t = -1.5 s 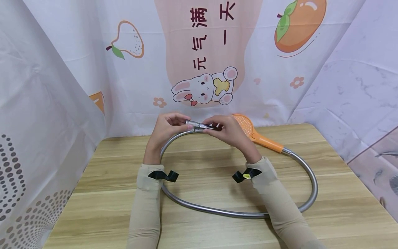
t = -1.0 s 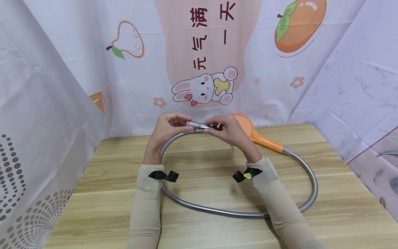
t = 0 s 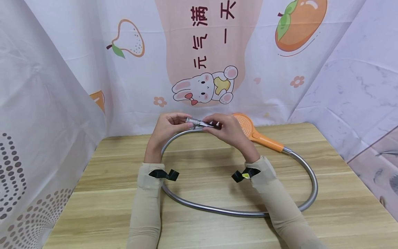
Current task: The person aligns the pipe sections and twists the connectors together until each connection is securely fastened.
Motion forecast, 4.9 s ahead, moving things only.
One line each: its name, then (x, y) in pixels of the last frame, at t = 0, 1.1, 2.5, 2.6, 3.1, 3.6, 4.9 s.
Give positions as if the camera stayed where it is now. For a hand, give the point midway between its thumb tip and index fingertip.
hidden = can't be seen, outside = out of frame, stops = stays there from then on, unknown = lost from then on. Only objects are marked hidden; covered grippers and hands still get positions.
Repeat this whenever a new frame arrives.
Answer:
metal shower hose with orange shower head: (209, 209) (209, 208) (210, 209) (210, 210) (211, 212) (211, 215) outside
chrome valve connector: (193, 122) (196, 125) (195, 123) (196, 122) (198, 121) (201, 115) (235, 113)
left hand: (191, 122) (194, 126) (193, 122) (194, 122) (197, 122) (205, 118) (212, 116)
right hand: (201, 126) (204, 128) (202, 129) (203, 129) (204, 128) (206, 119) (229, 113)

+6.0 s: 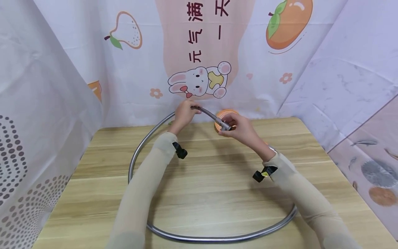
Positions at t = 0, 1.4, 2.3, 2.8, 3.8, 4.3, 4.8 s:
chrome valve connector: (226, 127) (225, 141) stops
left hand: (201, 109) (202, 119) (203, 123) stops
right hand: (219, 128) (221, 138) stops

